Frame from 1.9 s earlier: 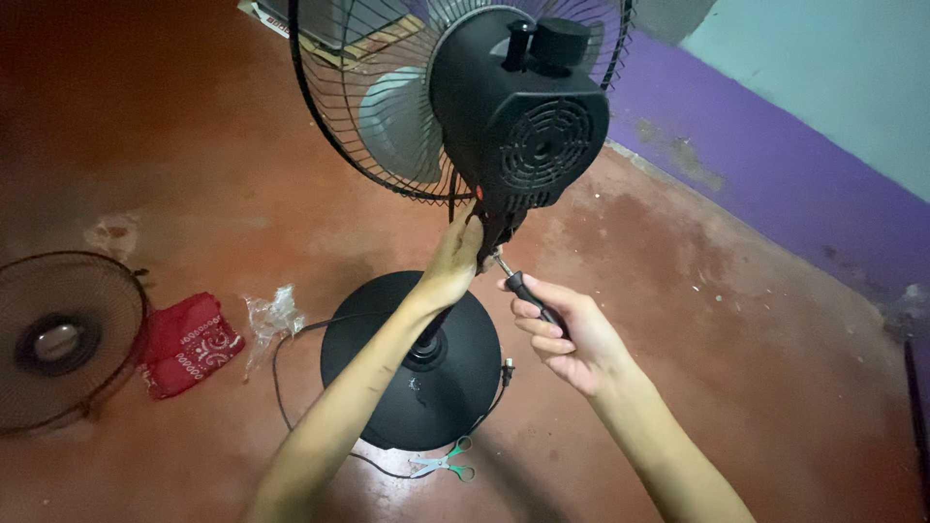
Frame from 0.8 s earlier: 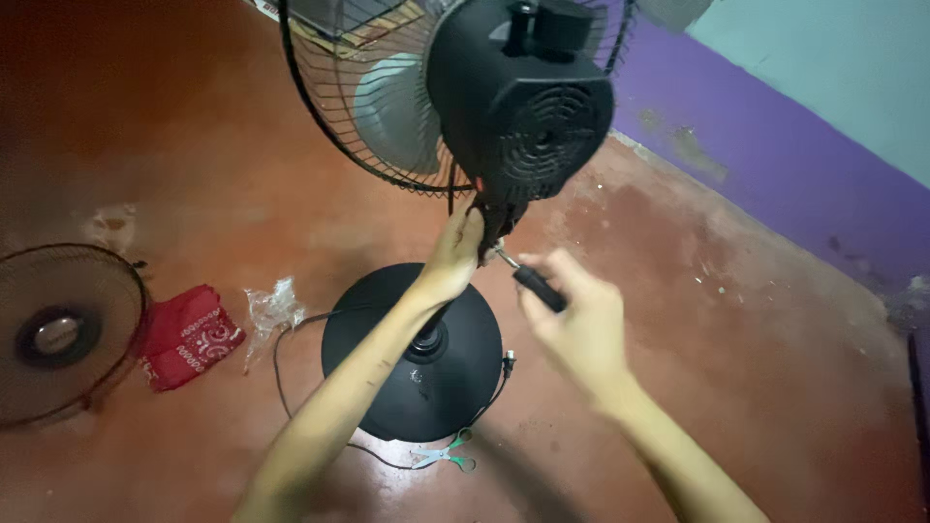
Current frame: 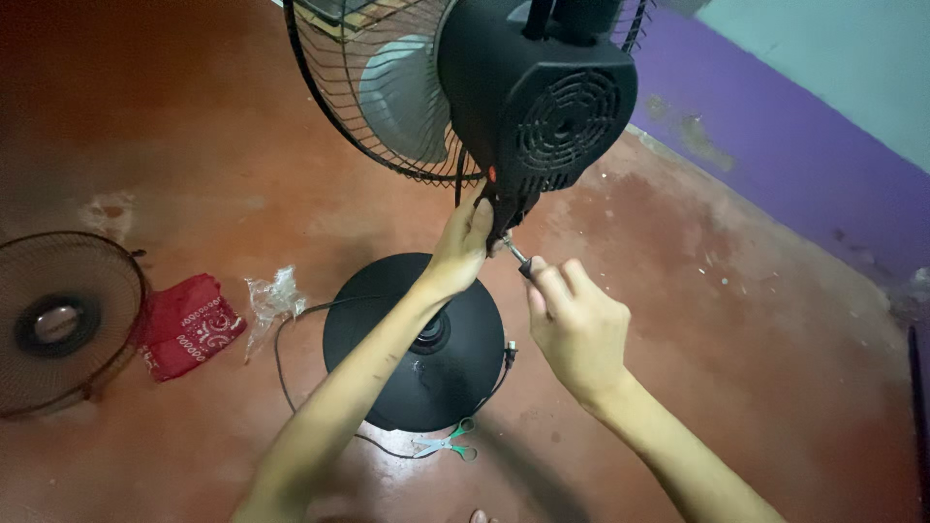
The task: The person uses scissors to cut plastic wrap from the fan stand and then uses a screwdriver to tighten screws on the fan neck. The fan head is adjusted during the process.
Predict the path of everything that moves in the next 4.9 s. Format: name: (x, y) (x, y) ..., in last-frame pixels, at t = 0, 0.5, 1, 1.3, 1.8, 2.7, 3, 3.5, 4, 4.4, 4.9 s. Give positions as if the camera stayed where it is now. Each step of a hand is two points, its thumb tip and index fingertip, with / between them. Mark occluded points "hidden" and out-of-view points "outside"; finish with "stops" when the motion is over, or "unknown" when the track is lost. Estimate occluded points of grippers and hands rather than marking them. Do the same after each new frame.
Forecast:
black pedestal fan: (510, 134) (508, 135) (508, 135) (507, 130) (510, 128) (507, 132) (511, 132) (513, 135) (516, 130) (514, 176) (456, 295)
black-handled screwdriver: (533, 273) (532, 279) (537, 277) (544, 279) (529, 274) (525, 274) (538, 291) (533, 280) (526, 282) (607, 384) (635, 451)
left hand: (489, 203)/(510, 180) (486, 201)/(507, 188) (485, 199)/(508, 185) (485, 196)/(510, 191) (484, 200)/(508, 195) (486, 200)/(506, 179) (488, 199)/(508, 177) (489, 200)/(511, 177) (491, 199)/(512, 190) (487, 210)/(501, 209) (554, 382)/(568, 342)
right hand: (530, 276)/(534, 260) (534, 269)/(517, 288) (520, 282)/(541, 263) (540, 255)/(519, 279) (526, 273)/(531, 265) (521, 287)/(525, 246) (527, 270)/(509, 267) (521, 280)/(527, 265) (507, 281)/(514, 268) (601, 360)/(602, 358) (625, 433)/(624, 431)

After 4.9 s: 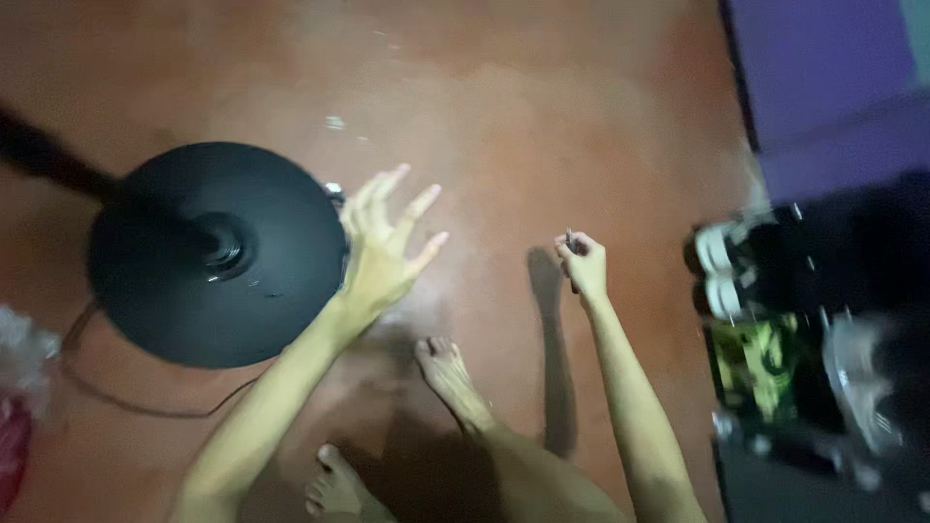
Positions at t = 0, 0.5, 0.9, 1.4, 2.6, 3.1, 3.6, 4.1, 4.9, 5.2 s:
black pedestal fan: (160, 218) (160, 218) (160, 218) (160, 218) (160, 218) (160, 218) outside outside outside outside
black-handled screwdriver: (573, 259) (583, 338) (529, 311) (155, 338) outside (99, 203) (374, 283) (272, 170) stops
left hand: (440, 241)/(434, 192) (506, 279)/(510, 251) (477, 285)/(483, 259) (255, 292)/(257, 282) (29, 230)/outside outside outside outside (247, 15)/(258, 50) (258, 15)/(260, 61)
right hand: (559, 246)/(558, 245) (569, 329)/(575, 319) (522, 300)/(527, 299) (262, 283)/(260, 276) (281, 226)/(268, 206) (359, 151)/(353, 138) (399, 269)/(398, 246) (288, 163)/(273, 87) (240, 115)/(250, 65) (257, 120)/(250, 86)

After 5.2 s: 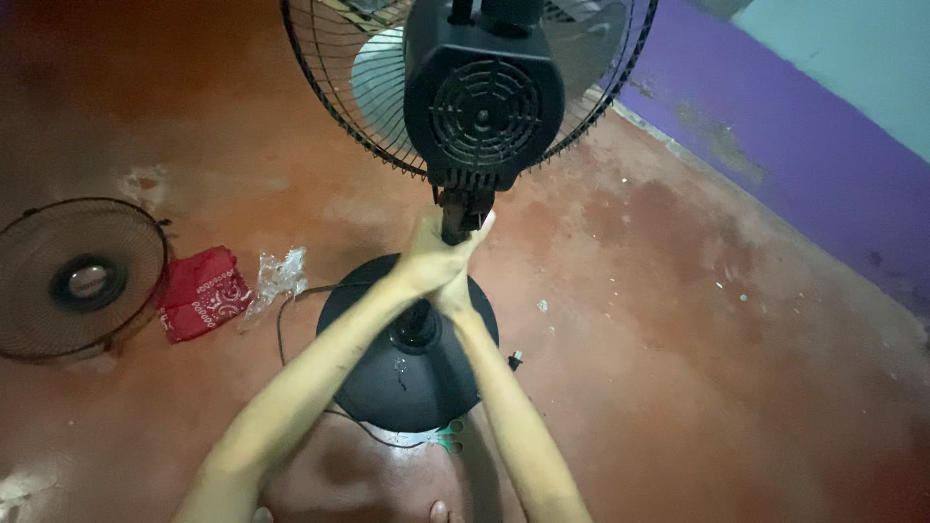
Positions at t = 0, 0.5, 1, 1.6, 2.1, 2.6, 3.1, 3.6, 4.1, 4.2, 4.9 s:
black pedestal fan: (475, 142) (473, 143) (465, 139) (466, 140) (475, 141) (465, 123) (486, 152) (482, 148) (474, 162) stops
left hand: (491, 221)/(473, 242) (491, 221)/(474, 243) (484, 218)/(469, 235) (472, 224)/(466, 241) (481, 224)/(491, 237) (468, 211)/(485, 222) (487, 231)/(487, 221) (508, 213)/(498, 191) (503, 221)/(489, 211) (504, 220)/(493, 210) (508, 215)/(492, 197)
right hand: (433, 254)/(441, 232) (418, 257)/(426, 239) (418, 263)/(424, 252) (444, 284)/(443, 269) (564, 165)/(592, 132) (567, 171)/(579, 159) (567, 173)/(552, 156) (417, 284)/(433, 262) (424, 268)/(424, 276) stops

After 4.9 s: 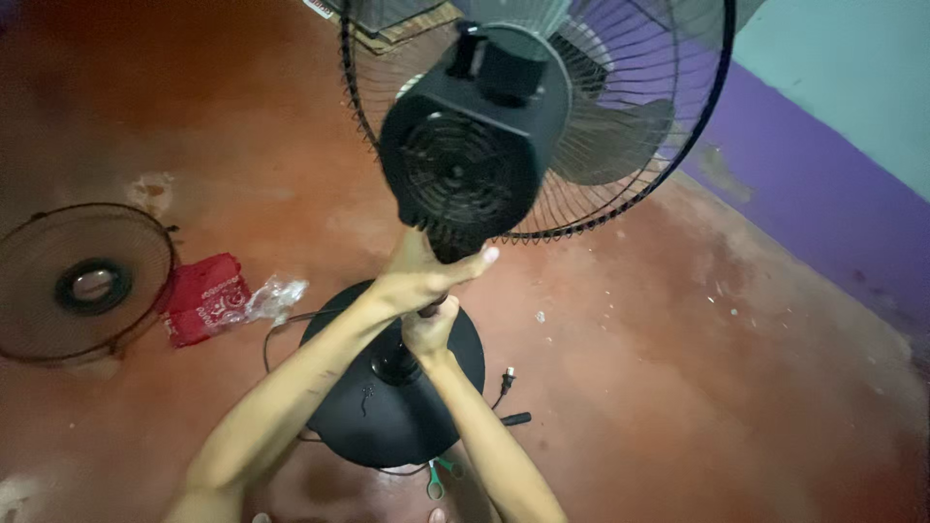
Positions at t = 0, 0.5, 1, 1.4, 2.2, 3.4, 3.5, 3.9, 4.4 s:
black pedestal fan: (465, 182) (470, 175) (453, 190) (448, 214) (466, 180) (458, 176) stops
black-handled screwdriver: (513, 420) (513, 420) (513, 420) (513, 420) (505, 498) (510, 317) (509, 314) (508, 304) (499, 299)
left hand: (489, 255)/(474, 234) (490, 251)/(480, 229) (482, 249)/(472, 232) (483, 254)/(474, 242) (478, 264)/(437, 211) (453, 246)/(425, 196) (451, 245)/(425, 195) (446, 247)/(438, 214) (435, 247)/(413, 189)
right hand: (404, 292)/(410, 304) (415, 280)/(414, 298) (414, 269)/(419, 279) (430, 324)/(436, 309) (508, 490)/(509, 476) (510, 317)/(523, 293) (508, 316)/(520, 293) (506, 307)/(515, 282) (507, 302)/(516, 281)

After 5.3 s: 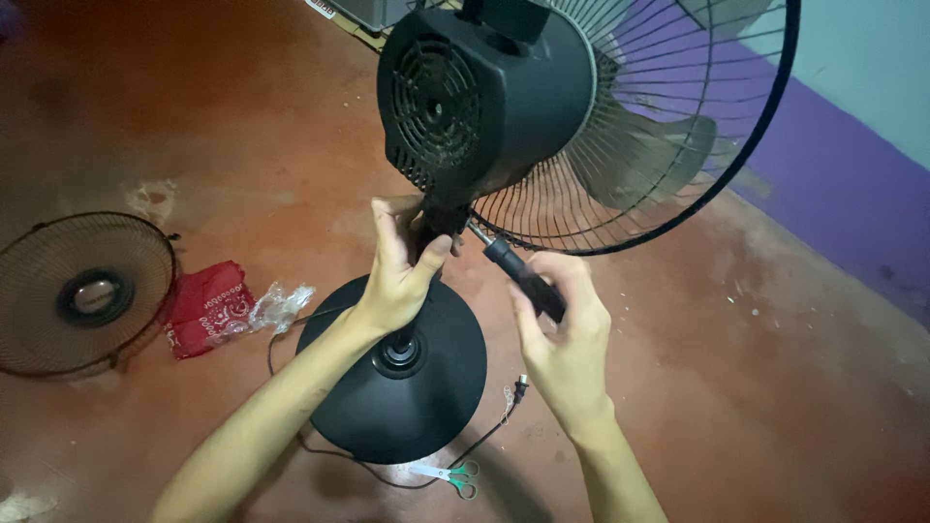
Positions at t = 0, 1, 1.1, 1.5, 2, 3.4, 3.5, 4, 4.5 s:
black-handled screwdriver: (519, 272) (514, 269) (512, 265) (511, 268) (511, 275) (491, 237) (496, 233) (496, 235) (505, 231)
right hand: (515, 283)/(532, 267) (514, 270)/(529, 253) (528, 268)/(523, 274) (508, 267)/(516, 247) (498, 267)/(510, 251) (467, 235)/(481, 215) (469, 227)/(480, 216) (465, 234)/(478, 212) (470, 220)/(476, 217)

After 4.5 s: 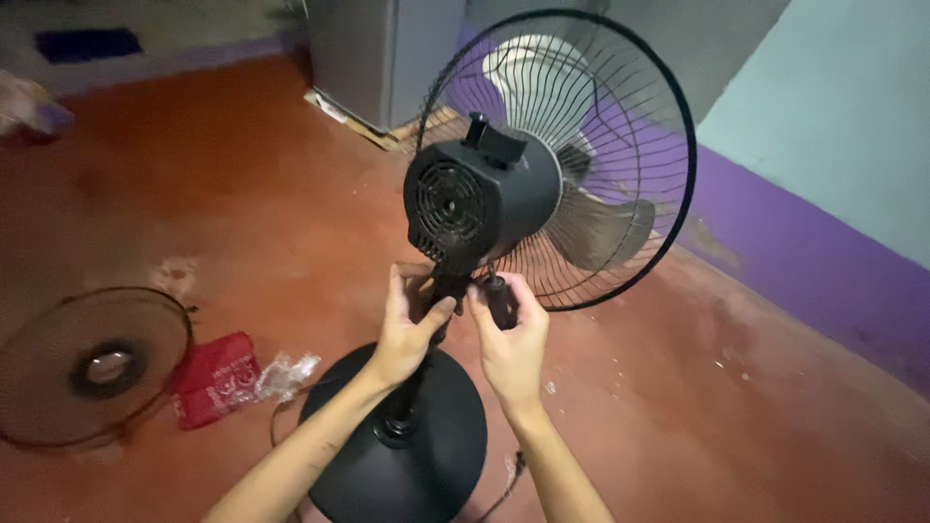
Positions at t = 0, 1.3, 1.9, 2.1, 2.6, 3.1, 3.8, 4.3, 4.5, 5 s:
black pedestal fan: (471, 232) (452, 235) (452, 235) (452, 236) (461, 240) stops
black-handled screwdriver: (497, 298) (510, 309) (492, 296) (494, 300) (516, 313) (513, 325) (512, 311) (506, 312) (519, 318) (519, 323)
right hand: (471, 290)/(476, 288) (501, 310)/(505, 282) (476, 287)/(492, 278) (476, 289)/(486, 278) (526, 324)/(520, 314) (508, 331)/(514, 315) (524, 323)/(523, 309) (518, 319)/(519, 310) (513, 329)/(525, 307) (515, 339)/(526, 309)

